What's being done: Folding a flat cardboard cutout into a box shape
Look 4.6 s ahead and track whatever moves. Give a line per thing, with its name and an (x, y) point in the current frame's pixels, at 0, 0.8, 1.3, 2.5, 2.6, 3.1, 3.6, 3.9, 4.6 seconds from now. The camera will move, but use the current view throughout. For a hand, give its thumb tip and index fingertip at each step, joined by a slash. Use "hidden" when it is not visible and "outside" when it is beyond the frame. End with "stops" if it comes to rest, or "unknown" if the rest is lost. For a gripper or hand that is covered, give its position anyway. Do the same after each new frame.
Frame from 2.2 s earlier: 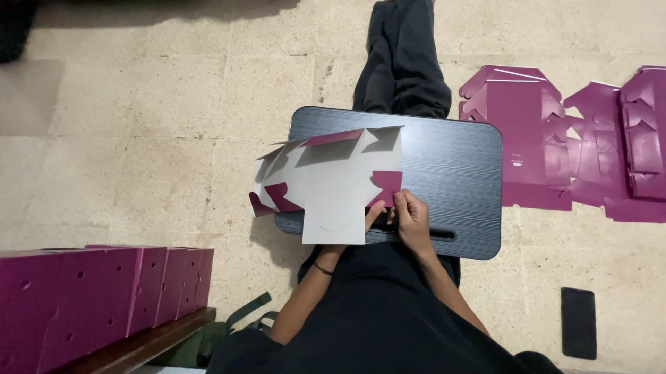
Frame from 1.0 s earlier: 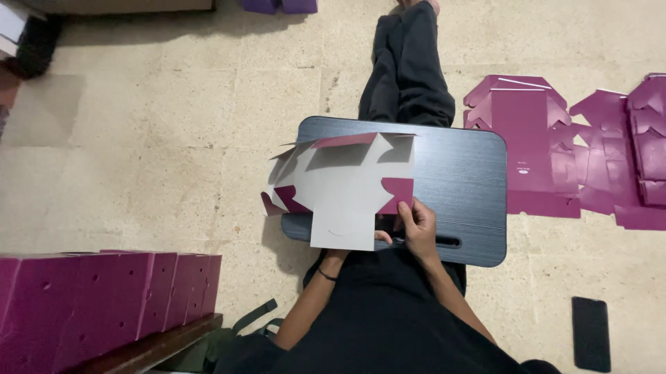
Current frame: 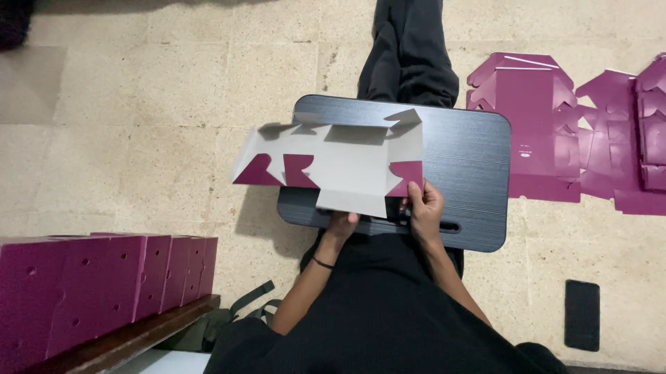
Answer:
magenta and white cardboard box cutout: (338, 162) (349, 167) (365, 158) (363, 162) stops
left hand: (360, 201)/(366, 200) (370, 186)/(373, 210) (373, 189)/(382, 212) (376, 190)/(382, 211) stops
right hand: (411, 181)/(406, 193) (408, 193)/(400, 201) (395, 195)/(391, 213) (392, 191)/(385, 216) stops

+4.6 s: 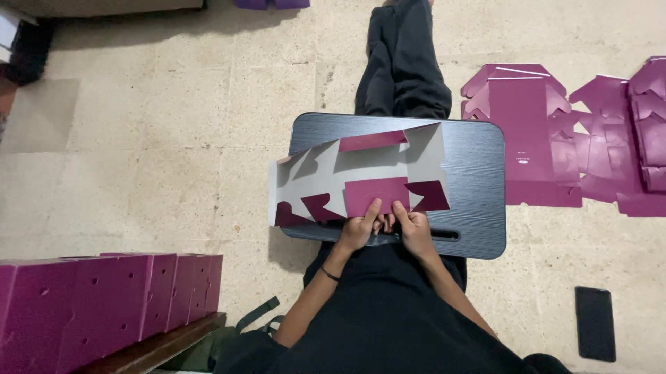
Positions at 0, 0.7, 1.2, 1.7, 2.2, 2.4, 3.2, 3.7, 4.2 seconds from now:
magenta and white cardboard box cutout: (361, 176) (362, 175) (362, 175) (362, 175) (363, 169) (367, 176) (379, 174) (383, 175) (388, 174)

